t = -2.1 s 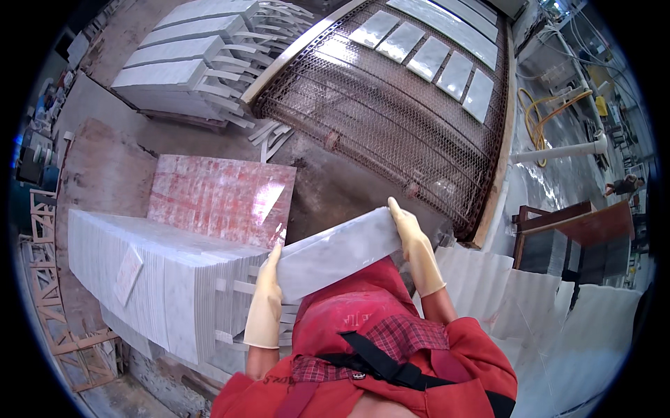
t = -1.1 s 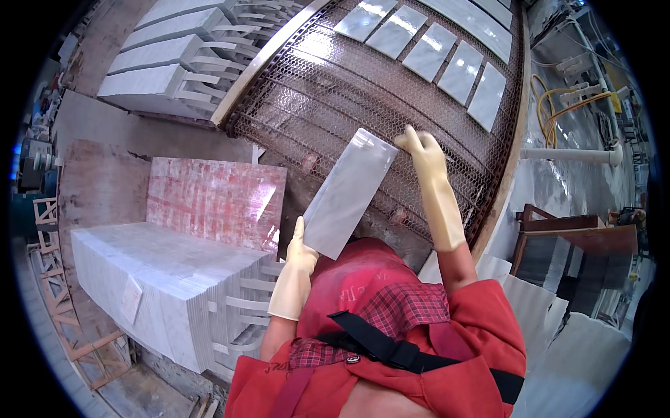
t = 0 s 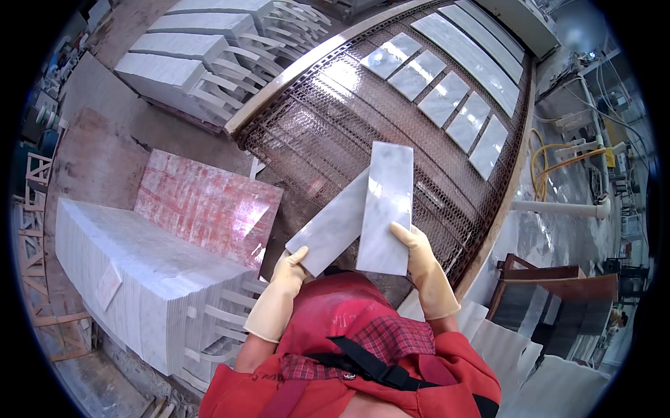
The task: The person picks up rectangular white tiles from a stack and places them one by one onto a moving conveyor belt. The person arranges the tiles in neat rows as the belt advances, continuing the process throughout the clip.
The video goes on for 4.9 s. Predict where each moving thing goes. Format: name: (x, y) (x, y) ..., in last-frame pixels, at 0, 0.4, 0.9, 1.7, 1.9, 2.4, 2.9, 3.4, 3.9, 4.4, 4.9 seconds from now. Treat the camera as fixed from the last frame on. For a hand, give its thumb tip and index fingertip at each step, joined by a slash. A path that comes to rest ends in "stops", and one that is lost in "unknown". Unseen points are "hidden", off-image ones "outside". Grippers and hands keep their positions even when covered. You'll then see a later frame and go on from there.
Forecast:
white marble tile: (386, 208) (327, 123) (315, 117) (316, 110) stops
white marble tile: hidden hidden hidden hidden hidden hidden hidden hidden hidden (353, 223) (379, 232)
stack of white marble tiles: (331, 226) (339, 231) (345, 229) (344, 227) (347, 225) (347, 228) (349, 225) (345, 219) (349, 215) (318, 229) (325, 224)
left hand: (305, 247)/(304, 238) (291, 245)/(312, 245) (297, 244)/(314, 246) (298, 245)/(310, 246) (289, 245)/(307, 247) (321, 273)/(290, 249) (320, 260)/(295, 244) (293, 237)/(311, 238) (301, 234)/(317, 231) (314, 248)/(313, 240) (297, 245)/(299, 237)
right hand: (392, 223)/(383, 221) (321, 138)/(318, 138) (303, 133)/(301, 131) (322, 137)/(324, 127) (366, 95)/(373, 84) (387, 75)/(386, 65) (386, 70)/(386, 63) (398, 147)/(397, 136) (359, 234)/(357, 234) (354, 238)/(350, 235) (389, 249)/(383, 247)

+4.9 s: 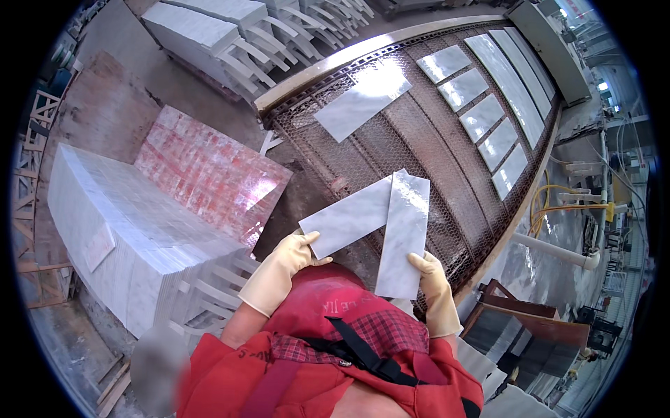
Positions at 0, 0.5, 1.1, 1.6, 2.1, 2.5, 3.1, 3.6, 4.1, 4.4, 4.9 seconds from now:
white marble tile: (404, 235) (421, 235) (395, 129) (389, 127) (395, 131) (386, 129) (392, 126) stops
stack of white marble tiles: (348, 216) (351, 217) (352, 218) (354, 217) (355, 217) (353, 216) (354, 216) (354, 215) (361, 214) (368, 213) (349, 215)
left hand: (315, 233)/(317, 224) (319, 235)/(317, 223) (307, 210)/(318, 218) (311, 211)/(320, 218) (313, 212)/(322, 217) (313, 212)/(322, 217) (313, 212)/(321, 216) (316, 214)/(321, 216) (322, 223)/(327, 222) (311, 218)/(329, 222) (328, 251)/(330, 228)
right hand: (411, 254)/(404, 251) (433, 249)/(420, 245) (390, 137)/(388, 139) (384, 132)/(383, 132) (388, 134)/(387, 136) (380, 132)/(379, 134) (387, 132)/(386, 135) (391, 137)/(389, 138) (416, 158)/(411, 156) (381, 237)/(376, 250) (389, 245)/(379, 244)

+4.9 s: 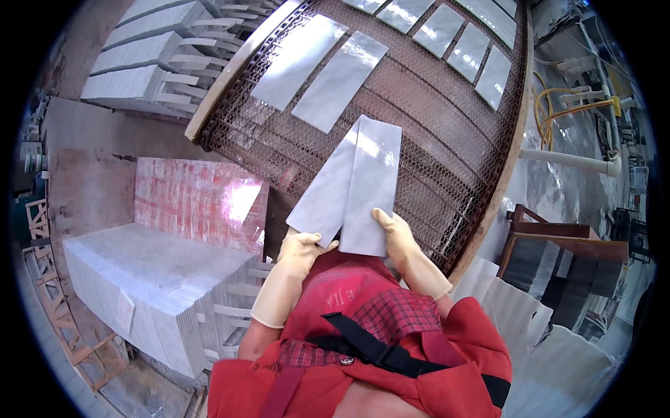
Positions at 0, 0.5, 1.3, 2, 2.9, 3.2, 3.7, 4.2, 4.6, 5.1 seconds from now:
white marble tile: (372, 186) (391, 201) (383, 105) (386, 97) stops
white marble tile: hidden hidden hidden hidden (418, 235) (479, 193) (470, 153) (464, 151) stops
stack of white marble tiles: (325, 190) (316, 209) (317, 224) (321, 225) (338, 239) (408, 145) (428, 121) stops
left hand: (314, 237)/(312, 211) (291, 265)/(287, 234) (280, 268)/(287, 254) (278, 254)/(298, 243) (300, 264)/(316, 247) (377, 176)/(382, 163) (410, 147)/(411, 144) (399, 156)/(399, 160) (356, 212)/(374, 219) (312, 300)/(341, 312)
right hand: (377, 208)/(369, 210) (409, 219)/(405, 222) (377, 117)/(375, 115) (333, 258)/(331, 264) (422, 255)/(407, 246) (465, 207)/(461, 202) (458, 171)/(454, 170) (456, 169)/(452, 169) (478, 181)/(480, 174) (348, 232)/(340, 219)

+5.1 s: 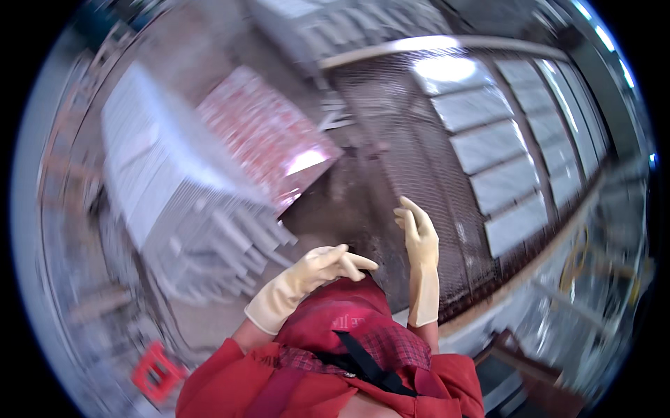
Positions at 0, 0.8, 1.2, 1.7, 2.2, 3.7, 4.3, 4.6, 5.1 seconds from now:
left hand: (341, 245)/(356, 276) (205, 371)/(211, 355) (176, 352)/(182, 341) (143, 310)/(152, 303) (120, 240)/(126, 238) (116, 205)/(122, 210) (119, 220)/(126, 227) (117, 222)/(123, 219) (118, 220)/(124, 217)
right hand: (408, 214)/(405, 202) (225, 330)/(225, 323) (194, 311)/(196, 306) (163, 281)/(168, 277) (126, 208)/(135, 199) (134, 175)/(142, 172) (132, 177)/(137, 175) (130, 175)/(134, 177) (137, 172)/(139, 180)

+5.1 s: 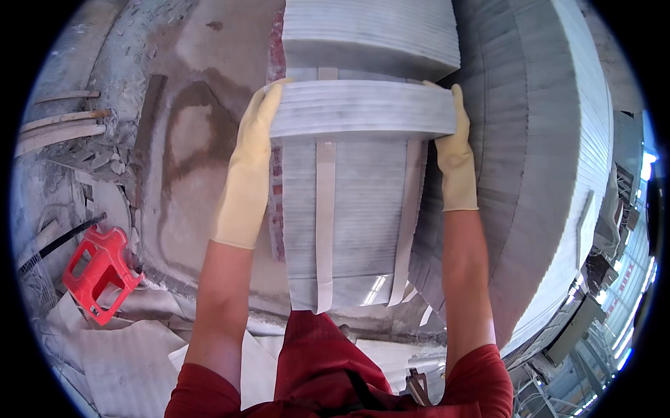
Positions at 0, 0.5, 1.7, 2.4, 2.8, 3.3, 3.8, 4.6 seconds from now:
stack of white marble tiles: (362, 110) (309, 289) (397, 389) (477, 364) (508, 349) (515, 342) (523, 349) (523, 336)
left hand: (276, 85)/(285, 80) (224, 263)/(237, 259) (396, 376)/(379, 364) (497, 334)/(479, 331) (514, 325)/(507, 326) (511, 322)/(505, 325) (522, 331)/(512, 335) (524, 331)/(515, 334)
right hand: (461, 95)/(427, 88) (394, 258)/(379, 260) (440, 390)/(421, 379) (495, 376)/(483, 367) (532, 353)/(521, 346) (542, 341)/(530, 338) (546, 349)/(547, 347) (518, 357)/(506, 357)

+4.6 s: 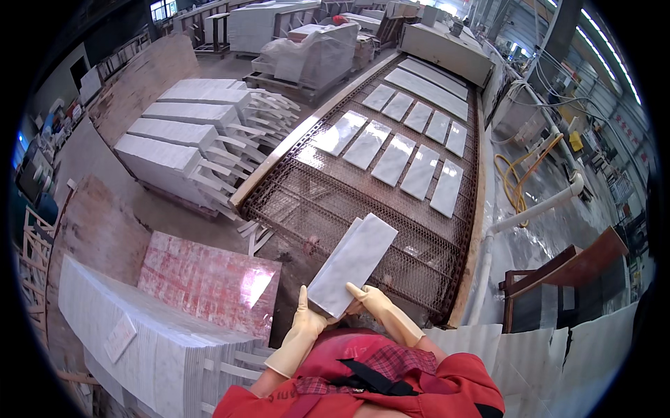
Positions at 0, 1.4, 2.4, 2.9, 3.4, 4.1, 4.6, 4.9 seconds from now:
stack of white marble tiles: (331, 268) (352, 257) (345, 246) (329, 271) (378, 231) (377, 232) (354, 267) (374, 237)
white marble tile: (356, 263) (427, 259) (432, 250) stops
white marble tile: hidden hidden (365, 252) (360, 249) (361, 247) (363, 239) (326, 185) (307, 174)
left hand: (299, 288)/(323, 285) (317, 287)/(320, 286) (310, 277)/(327, 276) (323, 290)/(330, 283) (333, 294)/(332, 285) (335, 293)/(326, 284) (346, 290)/(338, 284) (348, 287)/(340, 281)
right hand: (349, 284)/(349, 304) (435, 271)/(428, 278) (356, 272)/(357, 291) (361, 272)/(358, 284) (373, 265)/(368, 276) (369, 253)/(363, 262) (327, 199)/(324, 203) (302, 191)/(302, 193)

